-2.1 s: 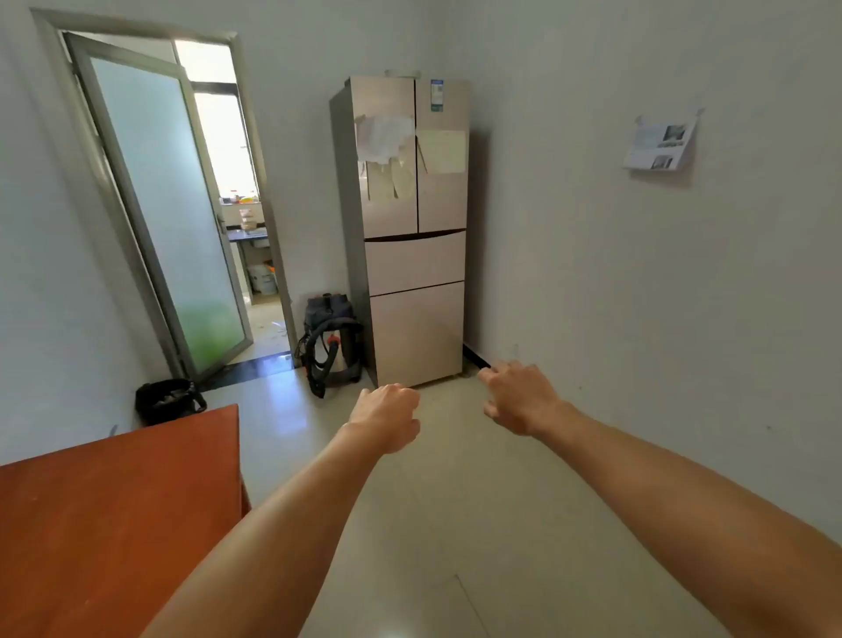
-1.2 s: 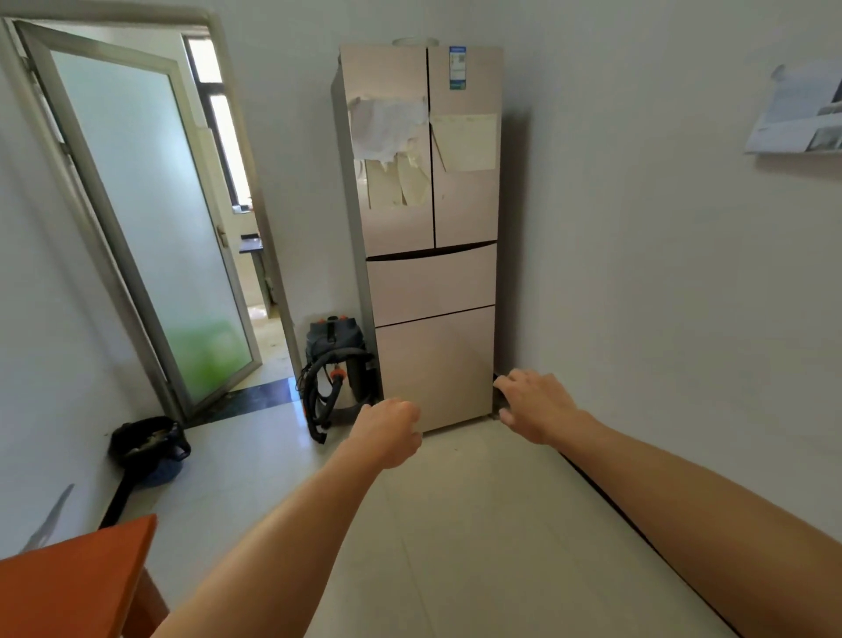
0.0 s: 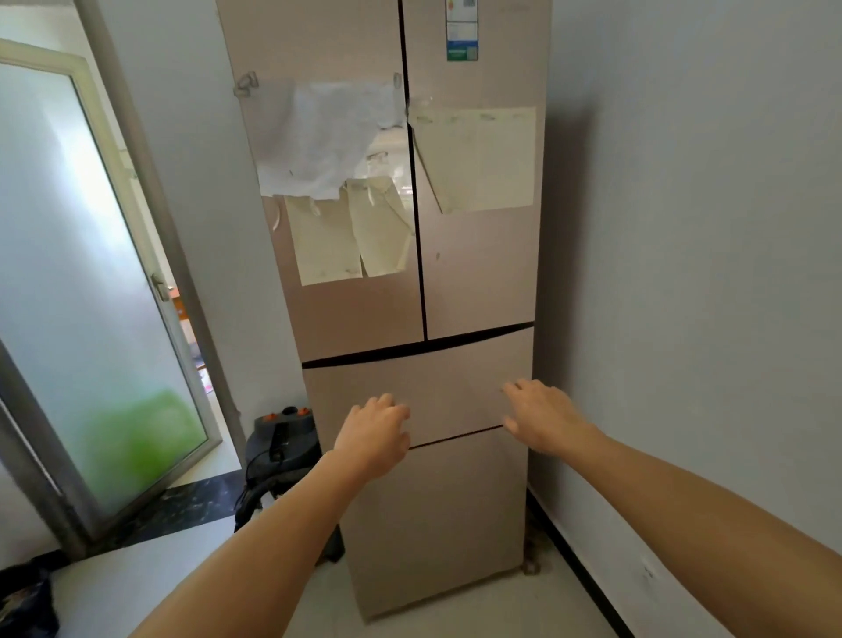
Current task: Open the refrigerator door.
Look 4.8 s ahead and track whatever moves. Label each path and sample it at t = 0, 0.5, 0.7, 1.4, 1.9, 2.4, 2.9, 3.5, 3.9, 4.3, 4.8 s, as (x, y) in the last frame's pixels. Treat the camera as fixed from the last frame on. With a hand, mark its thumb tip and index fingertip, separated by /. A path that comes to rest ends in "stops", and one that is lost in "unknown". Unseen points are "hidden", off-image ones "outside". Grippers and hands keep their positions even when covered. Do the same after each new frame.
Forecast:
beige refrigerator door with energy label: (476, 155) (476, 155) (476, 155) (469, 194) (485, 199) (550, 172) (612, 176) (613, 183) (543, 233) stops
beige refrigerator door with torn white paper: (337, 168) (337, 168) (337, 168) (337, 168) (337, 168) (337, 168) (337, 168) (337, 168) (337, 168) (340, 229) (339, 232)
left hand: (409, 427)/(409, 408) (416, 310)/(418, 296) (426, 296)/(431, 276) (430, 296)/(437, 276) (465, 321)/(473, 296) (501, 300)/(497, 287) (571, 301)/(559, 297) (485, 316)/(474, 315) (388, 333)/(394, 343) (374, 329)/(384, 345) (376, 336)/(384, 348)
right hand: (503, 413)/(504, 390) (462, 334)/(474, 331) (474, 317)/(473, 335) (479, 315)/(460, 329) (523, 338)/(516, 342) (573, 320)/(576, 307) (612, 325)/(607, 293) (565, 280)/(556, 276) (437, 272)/(437, 251) (408, 270)/(415, 247) (407, 286)/(415, 254)

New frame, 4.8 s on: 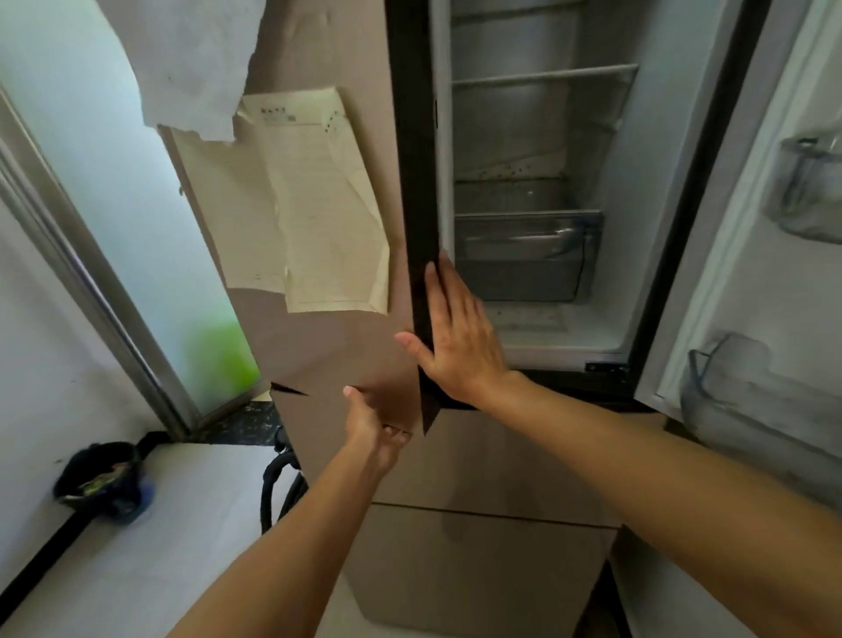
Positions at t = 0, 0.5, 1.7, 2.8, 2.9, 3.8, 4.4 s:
beige refrigerator door with torn white paper: (296, 204) (249, 228) (84, 179) (214, 283) stops
clear plastic crisper drawer: (520, 258) (520, 258) (520, 258) (461, 256) (459, 254) (442, 308) (449, 323)
left hand: (354, 388)/(379, 397) (249, 448)/(282, 460) outside (400, 248)/(404, 221) (397, 244)/(402, 224) (376, 279)/(374, 273) (356, 346)/(361, 315)
right hand: (397, 331)/(431, 263) (417, 336)/(415, 290) (140, 449)/(144, 396) (514, 246)/(512, 222) (512, 242)/(508, 216) (529, 283)/(519, 261) (474, 313)/(468, 282)

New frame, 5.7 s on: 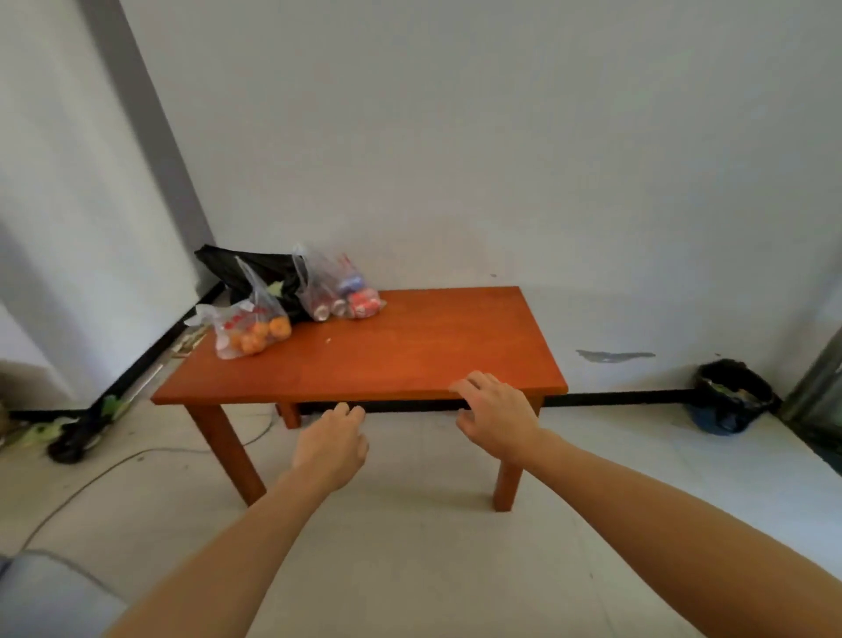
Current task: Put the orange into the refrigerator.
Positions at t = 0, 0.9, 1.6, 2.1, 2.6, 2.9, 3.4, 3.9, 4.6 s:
orange: hidden hidden hidden (256, 323) (260, 329) (256, 332) (243, 331) (219, 318) (222, 330)
orange: (279, 328) (279, 328) (279, 328) (279, 328) (276, 329) (276, 334) (271, 332) (268, 326) (263, 338)
translucent plastic fruit bag with red print: (246, 324) (246, 324) (231, 320) (256, 339) (252, 349) (251, 351) (247, 346) (236, 330) (232, 336)
left hand: (365, 427)/(364, 418) (211, 320)/(213, 311) (220, 303)/(229, 290) (252, 328)/(261, 319) (262, 334)/(267, 323) (260, 336)/(263, 326) (245, 338)/(250, 324) (218, 325)/(227, 308) (220, 339)/(236, 319)
right hand: (458, 406)/(449, 384) (270, 308)/(266, 300) (237, 292)/(236, 295) (275, 315)/(272, 302) (275, 334)/(277, 319) (271, 339)/(281, 325) (276, 338)/(273, 321) (260, 325)/(272, 322) (247, 340)/(274, 333)

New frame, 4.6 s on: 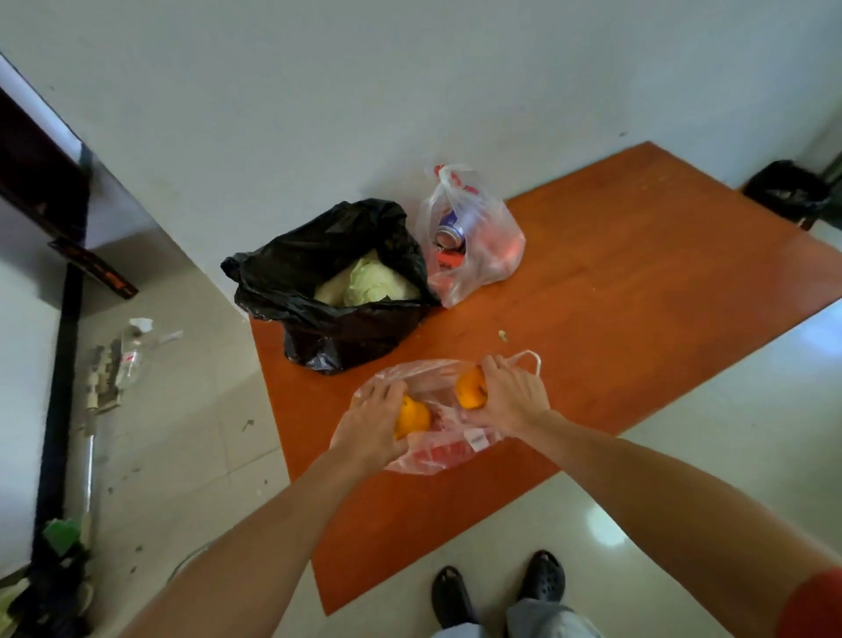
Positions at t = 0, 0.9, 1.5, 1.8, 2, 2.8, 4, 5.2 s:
orange: (400, 416) outside outside hidden hidden hidden hidden hidden
orange: (472, 388) outside hidden hidden hidden hidden hidden hidden
left hand: (414, 436)/(407, 380) outside outside unknown
right hand: (458, 411)/(484, 370) outside unknown

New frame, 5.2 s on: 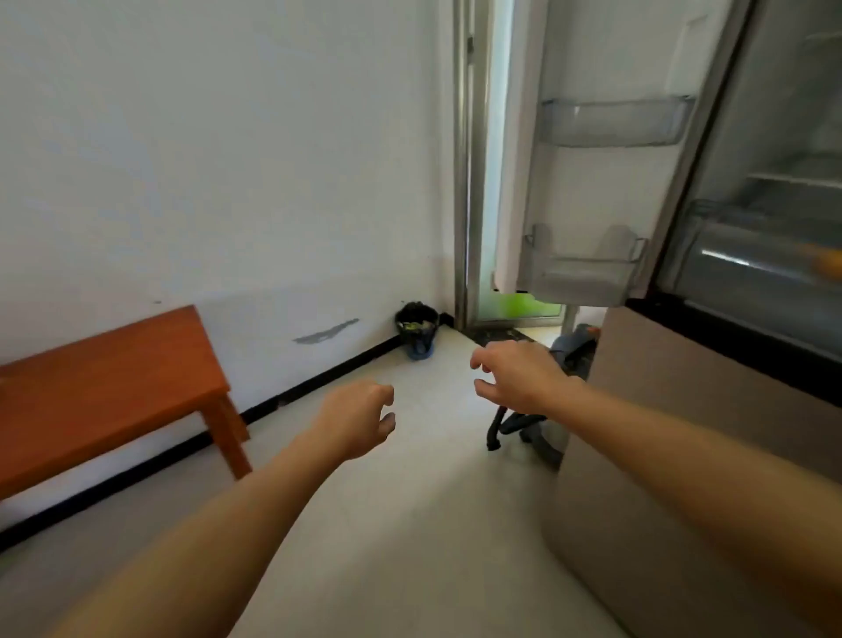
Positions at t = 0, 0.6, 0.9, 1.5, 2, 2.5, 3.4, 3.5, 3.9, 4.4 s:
left hand: (398, 407)/(393, 393) outside outside outside outside outside outside outside outside outside
right hand: (468, 377)/(467, 359) outside outside outside outside outside outside outside outside outside

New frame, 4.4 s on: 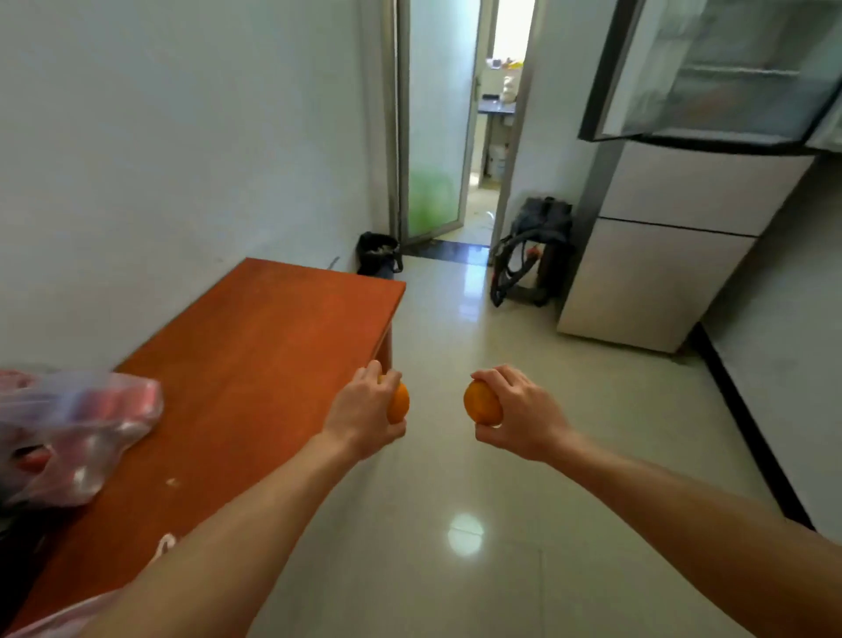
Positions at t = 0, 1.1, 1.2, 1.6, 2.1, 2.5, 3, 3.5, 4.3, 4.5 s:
orange: (395, 401) (735, 189) (751, 178) (775, 110) (781, 28) (770, 37) (758, 63) (769, 45) stops
orange: (483, 401) (802, 192) (815, 179) (826, 113) (812, 33) (792, 36) (776, 63) (778, 48) stops
left hand: (407, 423)/(399, 377) (714, 231)/(723, 206) (727, 219)/(733, 196) (744, 156)/(748, 132) (756, 63)/(754, 41) (736, 78)/(732, 64) (720, 110)/(716, 104) (731, 85)/(724, 80) (738, 63)/(719, 80) (734, 62)/(714, 77)
right hand: (477, 430)/(475, 377) (764, 235)/(785, 209) (775, 223)/(797, 198) (784, 161)/(801, 138) (782, 74)/(800, 49) (758, 76)/(762, 63) (735, 110)/(733, 105) (746, 90)/(749, 89) (773, 62)/(775, 82) (766, 60)/(763, 72)

